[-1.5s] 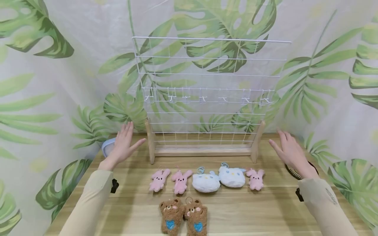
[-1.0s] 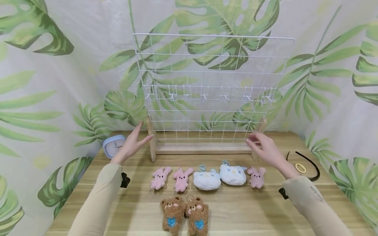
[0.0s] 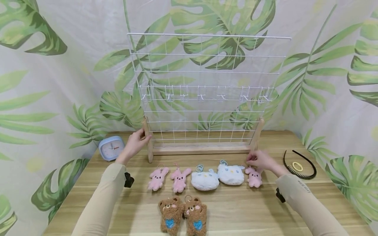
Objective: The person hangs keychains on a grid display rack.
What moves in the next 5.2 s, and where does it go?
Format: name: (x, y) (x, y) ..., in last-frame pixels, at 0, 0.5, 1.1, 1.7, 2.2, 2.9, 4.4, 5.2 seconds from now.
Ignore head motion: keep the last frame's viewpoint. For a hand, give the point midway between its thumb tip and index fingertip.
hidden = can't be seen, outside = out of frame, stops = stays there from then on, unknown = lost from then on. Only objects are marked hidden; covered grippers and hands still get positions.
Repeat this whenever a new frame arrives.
pink bunny plush keychain: (254, 178) (254, 178) (253, 178) (252, 177) (253, 177) (253, 179) (198, 131) (147, 122)
right hand: (239, 162) (240, 165) (242, 167) (243, 163) (242, 163) (242, 159) (190, 108) (131, 99)

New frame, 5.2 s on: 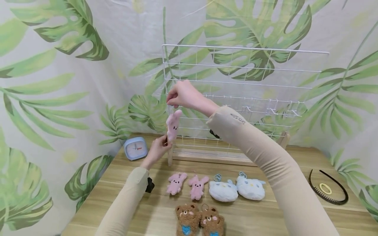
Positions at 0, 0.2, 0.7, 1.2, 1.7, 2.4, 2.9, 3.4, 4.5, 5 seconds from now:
right hand: (162, 104) (162, 102) (166, 102) (191, 120) (234, 161) (239, 169) (241, 171) stops

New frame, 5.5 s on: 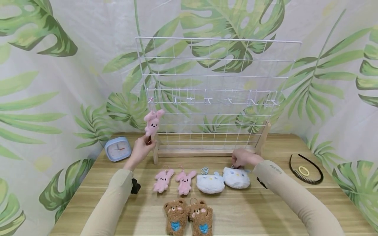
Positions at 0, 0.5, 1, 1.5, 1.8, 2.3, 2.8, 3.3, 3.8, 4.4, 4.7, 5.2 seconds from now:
white cat plush keychain: (236, 178) (236, 178) (236, 179) (238, 180) (238, 166) (222, 152) (190, 135) (177, 122) (178, 128) (180, 124) (176, 123) (177, 122)
right hand: (230, 162) (229, 165) (229, 162) (232, 157) (233, 151) (218, 132) (183, 109) (166, 99) (166, 103) (169, 100) (171, 99) (194, 152)

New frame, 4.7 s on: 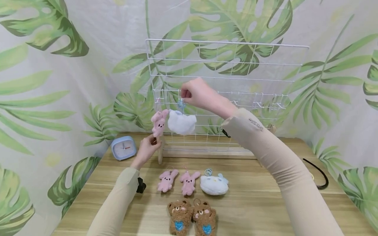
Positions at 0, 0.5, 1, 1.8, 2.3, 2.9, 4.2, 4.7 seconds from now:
white cat plush keychain: (214, 185) (214, 185) (214, 185) (215, 184) (214, 184) (214, 184) (218, 167) (219, 142)
right hand: (178, 100) (199, 153) (205, 168) (206, 168) (206, 169) (208, 166) (211, 153) (211, 125)

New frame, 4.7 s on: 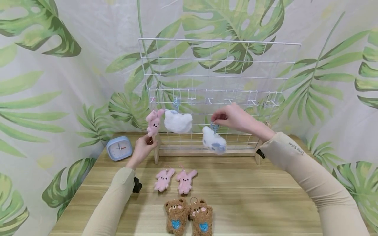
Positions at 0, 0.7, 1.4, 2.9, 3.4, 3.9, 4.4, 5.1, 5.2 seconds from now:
white cat plush keychain: (214, 140) (193, 126) (196, 122) stops
right hand: (205, 123) (185, 104) (186, 100) (183, 160) (178, 166) (179, 165) (178, 163) (180, 157) (182, 156)

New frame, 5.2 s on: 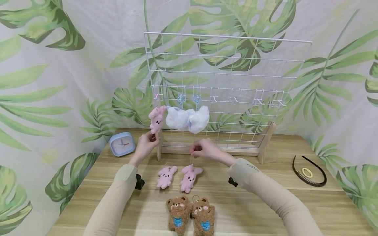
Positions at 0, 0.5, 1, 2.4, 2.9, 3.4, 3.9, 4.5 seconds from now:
pink bunny plush keychain: (189, 178) (199, 163) (214, 138) (213, 122) stops
right hand: (185, 154) (194, 146) (210, 116) (210, 97) (206, 122) (179, 164) (171, 164) (168, 163)

